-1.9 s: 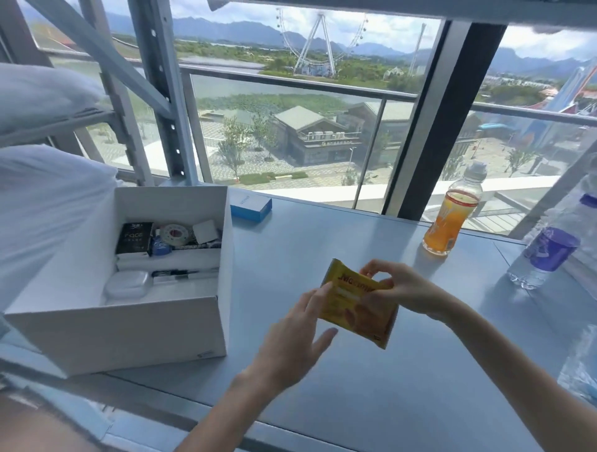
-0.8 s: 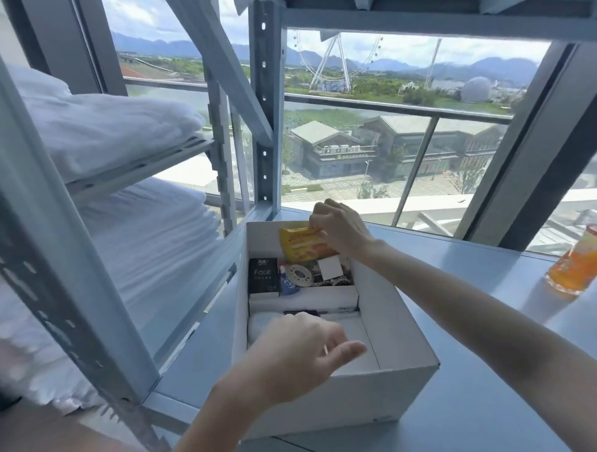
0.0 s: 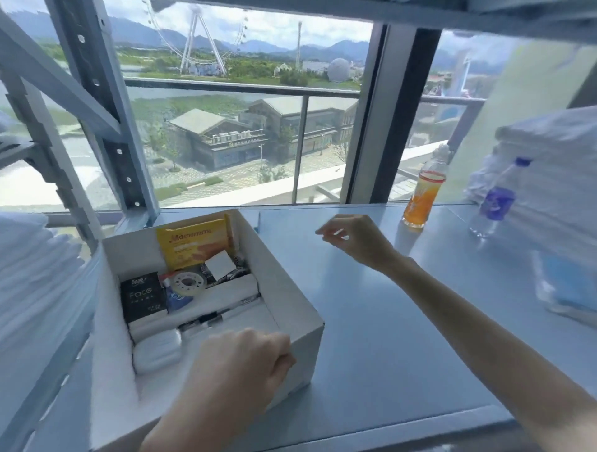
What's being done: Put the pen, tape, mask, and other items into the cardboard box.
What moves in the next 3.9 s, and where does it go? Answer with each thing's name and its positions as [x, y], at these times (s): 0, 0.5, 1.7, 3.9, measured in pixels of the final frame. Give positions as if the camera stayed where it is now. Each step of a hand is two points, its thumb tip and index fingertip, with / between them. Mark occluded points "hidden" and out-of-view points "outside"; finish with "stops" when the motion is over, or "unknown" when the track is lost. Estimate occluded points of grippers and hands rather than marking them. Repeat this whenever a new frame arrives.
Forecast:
white cardboard box: [201, 322] [263, 310] [372, 314] [400, 293]
long blue Anker box: [250, 220] [250, 220] [250, 220] [422, 246]
left hand: [302, 348]/[276, 351] [362, 363]/[365, 350] [308, 256]/[297, 233] [420, 254]/[422, 236]
right hand: [326, 238]/[320, 234] [502, 288]/[495, 286] [354, 238]/[338, 212] [463, 270]/[464, 235]

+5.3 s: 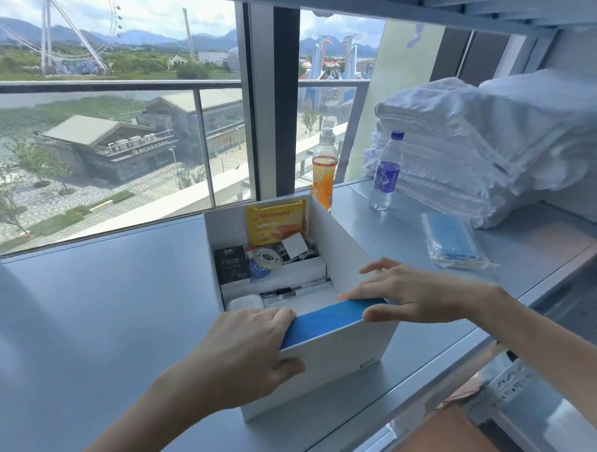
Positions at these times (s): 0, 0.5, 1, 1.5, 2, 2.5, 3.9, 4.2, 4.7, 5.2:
white cardboard box: [294, 303] [294, 303] [294, 303] [294, 303] [274, 303] [266, 313] [255, 330] stops
long blue Anker box: [322, 322] [317, 322] [317, 323] [229, 367] stops
plastic pack of blue masks: [451, 240] [451, 240] [451, 240] [451, 240] [451, 240] [436, 269] [280, 208] [274, 216] [290, 239] [295, 239]
left hand: [313, 354]/[299, 317] [309, 357]/[298, 321] [321, 366]/[315, 307] [415, 306]/[382, 246] [384, 285]/[368, 243] [357, 344]/[357, 289] [219, 216]/[212, 210] [207, 216]/[201, 216] [222, 227]/[222, 207] [237, 220]/[240, 216]
right hand: [362, 314]/[334, 296] [357, 346]/[321, 292] [359, 348]/[323, 289] [427, 267]/[407, 241] [446, 277]/[433, 266] [419, 281]/[382, 261] [265, 190]/[266, 180] [278, 211]/[291, 195] [293, 230]/[293, 219] [300, 231]/[301, 222]

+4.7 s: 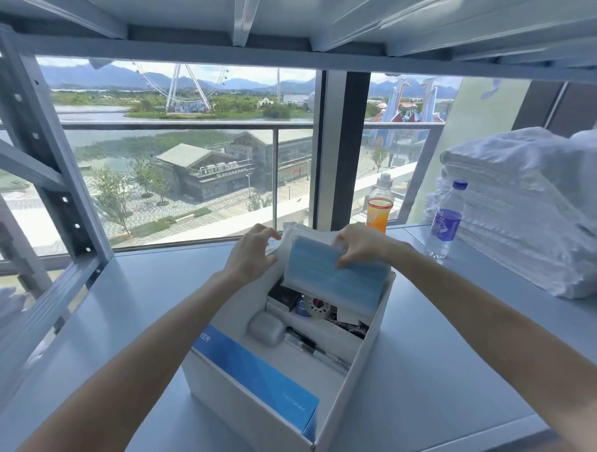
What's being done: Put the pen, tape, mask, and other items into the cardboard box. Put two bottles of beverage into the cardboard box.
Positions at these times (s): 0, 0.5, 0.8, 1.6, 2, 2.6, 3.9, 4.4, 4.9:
white cardboard box: [289, 349] [289, 349] [289, 349] [289, 349] [289, 349] [289, 349] [290, 344] [299, 336] [303, 334]
plastic pack of blue masks: [334, 273] [339, 273] [334, 281] [334, 294] [336, 301] [322, 314] [328, 297] stops
left hand: [275, 253]/[278, 236] [288, 249]/[291, 245] [279, 275]/[278, 284] [287, 290]/[288, 277] [307, 305]/[320, 260] [298, 310]/[310, 261] [378, 303]/[388, 289] [374, 329]/[397, 318] [373, 330]/[395, 311]
right hand: [336, 265]/[338, 255] [342, 267]/[344, 259] [336, 271]/[333, 245] [348, 277]/[350, 263] [350, 282]/[346, 259] [342, 288]/[335, 279] [412, 231]/[407, 225] [405, 219]/[403, 210] [374, 200]/[390, 186]

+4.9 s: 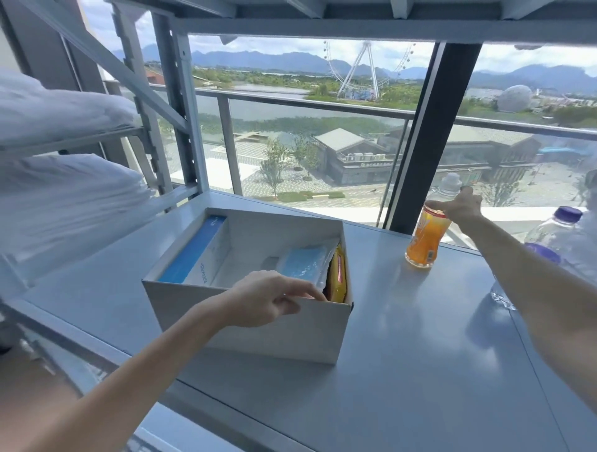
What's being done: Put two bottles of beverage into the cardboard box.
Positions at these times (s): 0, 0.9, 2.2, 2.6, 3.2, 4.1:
orange drink bottle: [432, 224] [308, 177] [248, 232] stops
small tape roll: [245, 291] [245, 291] [245, 291] [245, 291] [239, 301] [261, 242]
left hand: [299, 305]/[325, 298] [211, 247]/[212, 239] [244, 232]/[238, 196] stops
right hand: [424, 202]/[461, 194] [311, 135]/[319, 126] [261, 268]/[263, 266] [255, 301]/[256, 285] [249, 311]/[243, 294] [281, 242]/[280, 243]

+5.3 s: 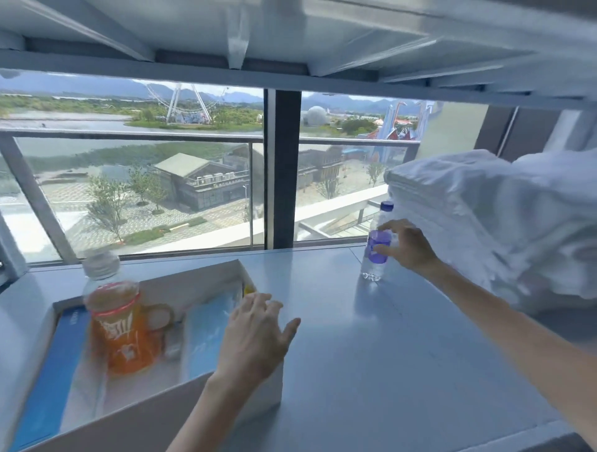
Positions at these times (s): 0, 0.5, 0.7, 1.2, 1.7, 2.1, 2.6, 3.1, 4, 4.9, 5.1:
white cardboard box: [149, 363] [149, 363] [149, 363] [149, 363] [149, 363] [149, 363] [149, 363] [149, 363] [150, 373] [145, 382] [136, 394]
purple-label water bottle: [378, 243] [378, 243] [379, 243] [364, 253] [286, 219] [170, 268] [119, 327] [130, 342] [47, 366] stops
left hand: [298, 310]/[284, 293] [280, 317]/[284, 305] [280, 317]/[284, 306] [281, 318]/[284, 311] [309, 302]/[268, 257] [205, 313]/[159, 287] [133, 366]/[104, 322] [94, 390]/[86, 373] [140, 421]/[100, 431] [137, 381]/[103, 426] [112, 389]/[70, 425]
right hand: [376, 251]/[381, 232] [373, 226]/[391, 214] [372, 224]/[391, 215] [366, 224]/[372, 221] [294, 156]/[276, 160] [140, 217]/[144, 200] [89, 295]/[76, 261] [88, 327]/[95, 299] [164, 394]/[180, 377] [189, 302]/[185, 277] [208, 288]/[198, 284]

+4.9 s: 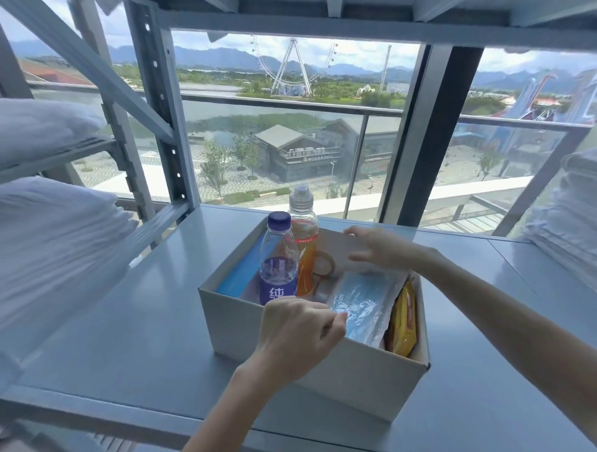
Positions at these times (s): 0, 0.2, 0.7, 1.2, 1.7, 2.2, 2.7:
white cardboard box: [317, 312] [310, 320] [309, 342] [307, 354] [294, 357] [298, 353] [298, 353]
plastic pack of blue masks: [364, 305] [364, 305] [364, 305] [364, 305] [364, 305] [288, 385] [294, 384]
left hand: [337, 307]/[312, 335] [316, 308]/[289, 325] [250, 287]/[231, 310] [233, 314]/[201, 307] [211, 315]/[199, 285] [268, 404]/[272, 377] [281, 399]/[281, 400]
right hand: [348, 255]/[343, 232] [366, 246]/[355, 241] [357, 286]/[362, 279] [351, 280]/[350, 273] [346, 298]/[350, 276] [339, 412]/[300, 370] [341, 366]/[320, 374]

